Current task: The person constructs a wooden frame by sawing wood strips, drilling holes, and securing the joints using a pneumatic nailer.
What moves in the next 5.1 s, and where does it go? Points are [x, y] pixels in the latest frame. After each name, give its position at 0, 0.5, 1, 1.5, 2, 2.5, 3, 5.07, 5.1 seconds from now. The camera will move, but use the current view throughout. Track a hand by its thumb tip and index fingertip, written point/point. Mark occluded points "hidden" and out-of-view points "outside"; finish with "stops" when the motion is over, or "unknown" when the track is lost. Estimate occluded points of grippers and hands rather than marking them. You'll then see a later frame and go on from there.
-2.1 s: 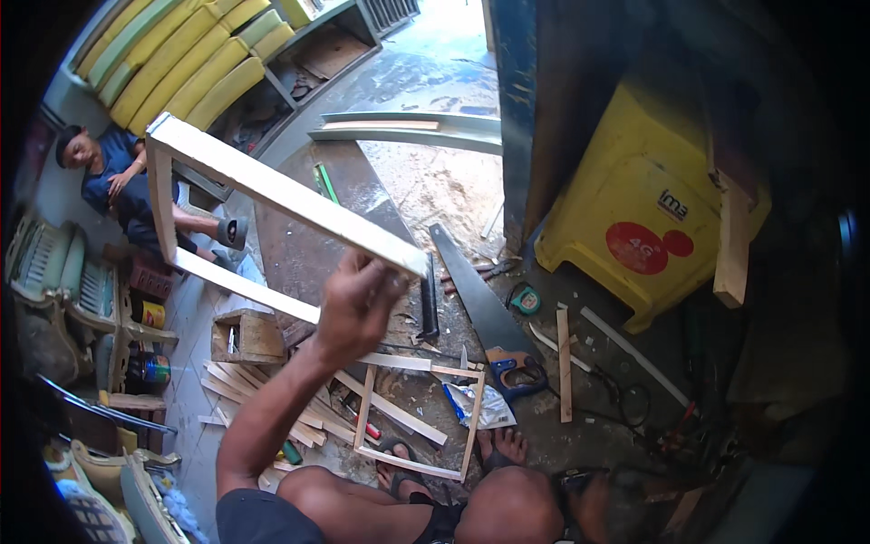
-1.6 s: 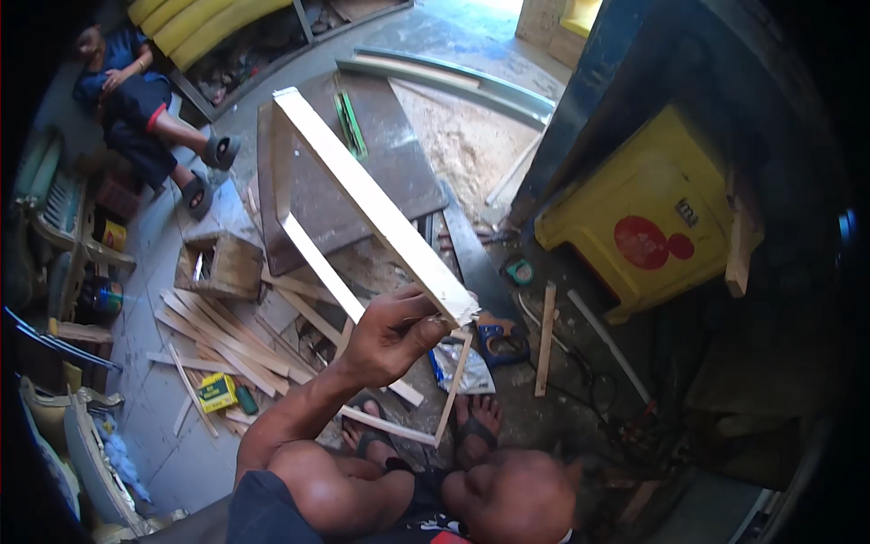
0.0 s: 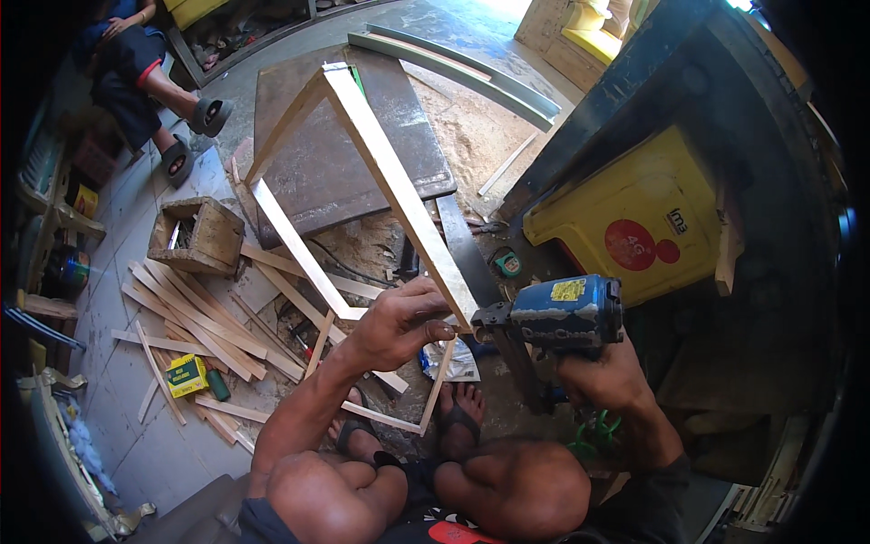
light wooden frame: [353, 211] [351, 210] [338, 212] [341, 250] [486, 292] [374, 295] [318, 131] [326, 105] [326, 106]
blue pneumatic nail gun: [555, 324] [549, 314] [566, 389] hidden hidden hidden hidden [572, 414] [572, 414]
left hand: [449, 332]/[464, 309] [449, 329]/[461, 304] [455, 330]/[459, 291] [479, 355]/[448, 357] [526, 458]/[486, 455] [351, 160]/[412, 314] [456, 25]/[344, 83] [416, 173]/[418, 158] [414, 174]/[416, 159]
right hand: [559, 363]/[541, 330] [560, 353]/[542, 324] [520, 436]/[521, 432] [499, 444]/[505, 435] [453, 250]/[486, 198] [441, 204]/[449, 196] [412, 252]/[420, 241] [520, 359]/[536, 311] [515, 356]/[532, 307]

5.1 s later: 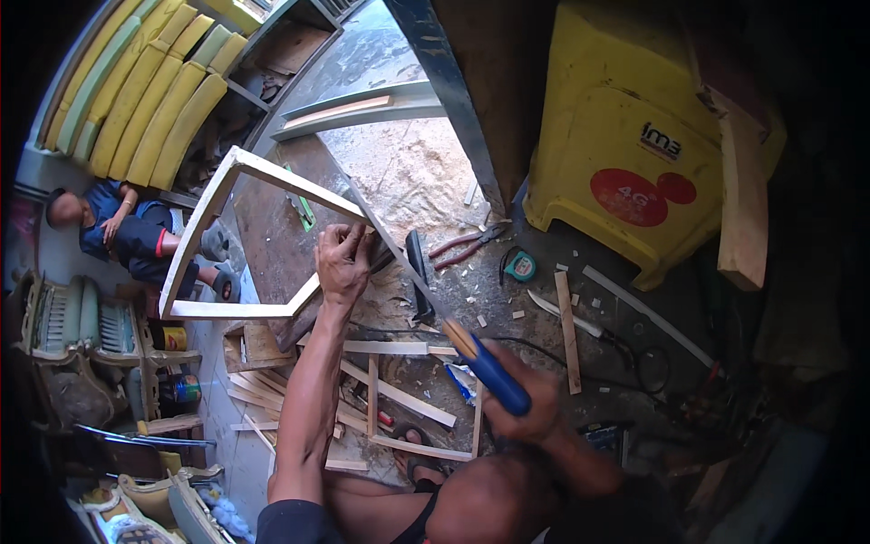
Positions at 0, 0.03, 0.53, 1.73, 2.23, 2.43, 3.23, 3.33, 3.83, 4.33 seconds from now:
light wooden frame: [258, 238] [259, 239] [260, 246] [261, 246] [267, 243] [258, 244] [264, 242] [260, 245] [266, 246] [227, 311]
hand saw with blue handle: [428, 292] [424, 290] [435, 304] [431, 294] [409, 259] [431, 298] [399, 254] [399, 268] [452, 289] [463, 267]
left hand: [369, 238]/[364, 223] [368, 240]/[363, 225] [369, 241]/[366, 227] [368, 240]/[365, 225] [370, 237]/[366, 224] [367, 240]/[363, 228] [371, 238]/[368, 223] [370, 239]/[368, 224] [369, 237]/[365, 221] [334, 305]/[333, 288]
right hand: [500, 404]/[502, 349] [493, 401]/[496, 346] [507, 407]/[506, 354] [491, 395]/[492, 338] [473, 372]/[466, 313] [487, 392]/[484, 335] [458, 361]/[454, 304] [461, 369]/[459, 311] [498, 382]/[502, 336] [586, 439]/[609, 423]

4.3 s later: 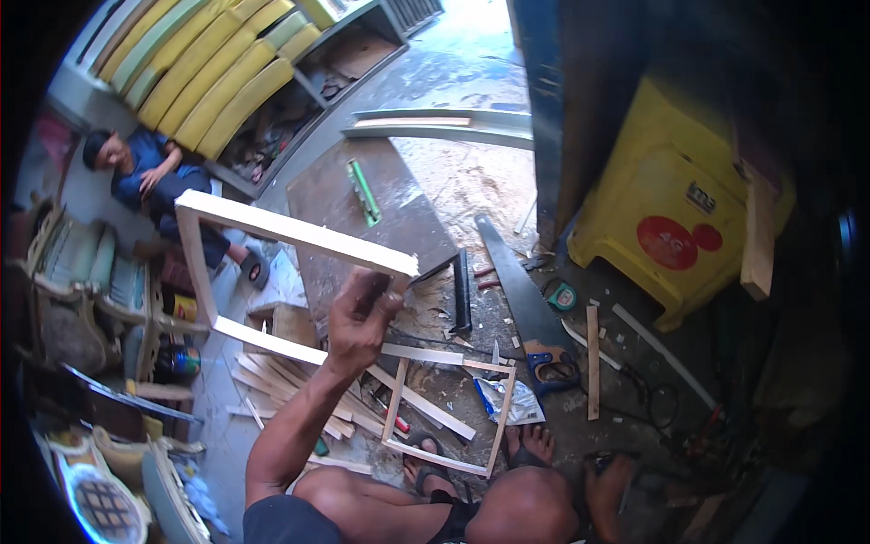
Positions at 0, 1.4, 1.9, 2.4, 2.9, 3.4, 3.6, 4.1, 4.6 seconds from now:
light wooden frame: [288, 283] [351, 316] [354, 316] [353, 315] [343, 314] [334, 343] [325, 371] [315, 370] [328, 358]
blue pneumatic nail gun: [602, 473] [460, 366] [452, 364] [441, 367] [530, 385] [510, 481] [510, 481] [510, 481] hidden
left hand: [401, 297]/[401, 281] [412, 380]/[410, 366] [410, 382]/[413, 366] [409, 382]/[413, 366] [404, 380]/[405, 365] [406, 390]/[396, 366] [405, 403]/[391, 375] [397, 410]/[385, 382] [420, 413]/[402, 392]
right hand: [593, 466]/[616, 452] [491, 386]/[489, 390] [494, 387]/[484, 383] [493, 389]/[485, 385] [559, 411]/[561, 404] [540, 415]/[555, 386] [432, 382]/[433, 365] [415, 390]/[409, 370] [432, 386]/[425, 345]

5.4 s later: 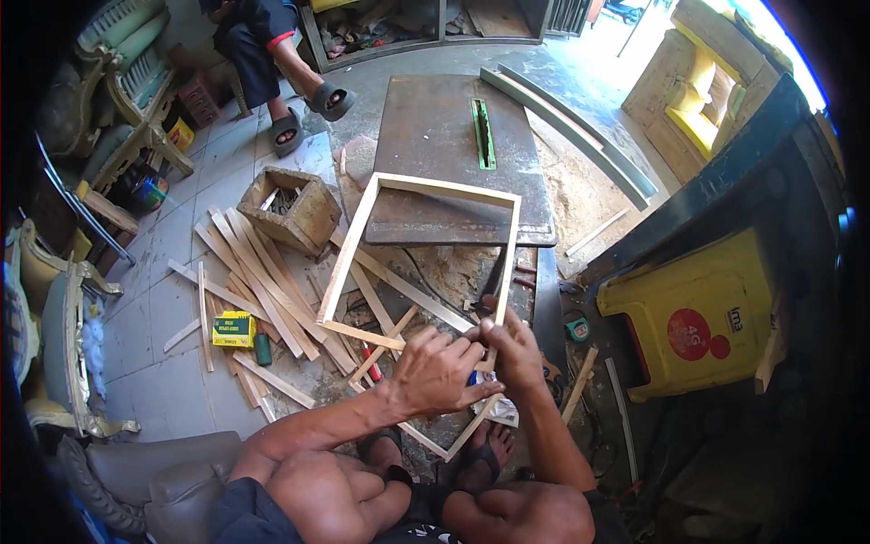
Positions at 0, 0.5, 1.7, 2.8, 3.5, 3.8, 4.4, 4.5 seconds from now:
light wooden frame: [421, 265] [418, 109] [462, 136] stops
light wooden frame: [432, 384] [432, 384] hidden [450, 391] [509, 410] [479, 368] [431, 327] [447, 329]
left hand: [488, 378]/[468, 357] [384, 169]/[393, 164] [604, 377]/[622, 315] [479, 342]/[488, 320] [509, 337]/[516, 302] [446, 290]/[454, 263] [375, 254]/[351, 212] [384, 257]/[363, 221]
right hand: [484, 320]/[481, 300] [498, 339]/[492, 325] [497, 402]/[498, 388] [510, 394]/[525, 391] [546, 416]/[577, 406] [539, 392]/[578, 361] [521, 364]/[525, 344] [525, 367]/[528, 348]

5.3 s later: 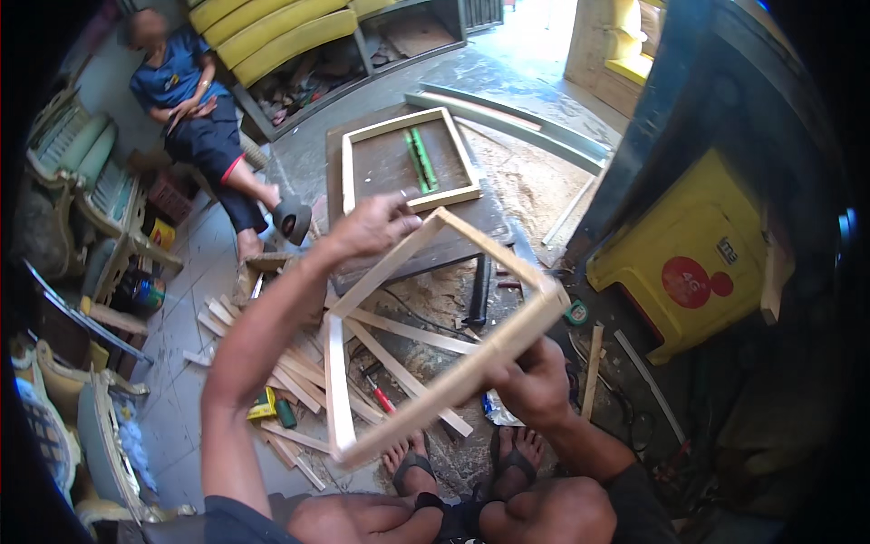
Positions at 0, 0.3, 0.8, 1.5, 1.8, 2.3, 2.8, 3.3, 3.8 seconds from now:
light wooden frame: [435, 333] [409, 224] [402, 165] [399, 178] [406, 169] [397, 172] [400, 173] [396, 170] [391, 172]
hand saw with blue handle: [535, 292] [535, 292] [535, 292] [546, 305] [553, 308] [548, 315] [541, 269] [541, 281] [551, 317]
left hand: [414, 216]/[413, 198] [212, 230]/[217, 182] [480, 254]/[475, 223] [495, 234]/[483, 221] [494, 235]/[488, 222] [488, 236]/[488, 220] [490, 237]/[488, 223] [486, 234]/[484, 218] [481, 235]/[482, 218]
right hand: [494, 368]/[480, 341] [454, 176]/[430, 194] [516, 339]/[515, 327] [555, 383]/[569, 367] [570, 380]/[596, 342] [573, 402]/[597, 354] [563, 384]/[586, 332] [563, 388]/[581, 339] [569, 417]/[593, 368]

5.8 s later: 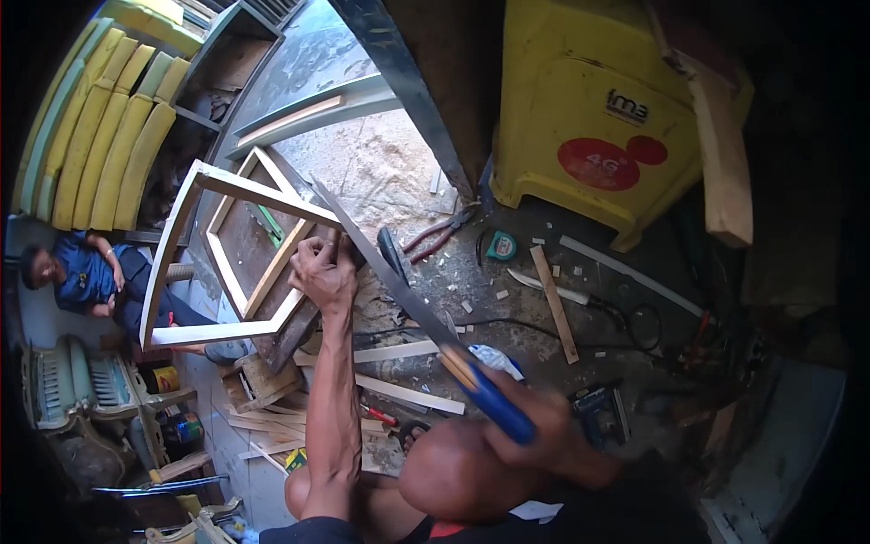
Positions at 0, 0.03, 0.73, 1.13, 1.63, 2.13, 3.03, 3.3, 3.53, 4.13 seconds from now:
light wooden frame: [237, 256] [233, 255] [238, 256] [226, 314] [259, 352] [330, 206] [261, 212] [263, 225] [266, 219] [244, 234]
hand saw with blue handle: [419, 310] [428, 320] [440, 297] [476, 282] [472, 292] stops
left hand: [345, 239]/[335, 229] [347, 240]/[337, 229] [348, 237]/[338, 226] [351, 283]/[346, 270] [386, 311]/[382, 294] [414, 345]/[415, 321] [292, 300]/[290, 294] [297, 304]/[291, 296] [297, 300]/[291, 295] [280, 320]/[276, 290]
right hand: [482, 398]/[473, 340] [491, 409]/[483, 352] [498, 384]/[504, 332] [496, 353]/[492, 320] [406, 342]/[416, 340] [401, 335]/[399, 287] [391, 261]/[364, 232] [371, 215]/[355, 199] [375, 212]/[364, 196] [311, 346]/[298, 310]

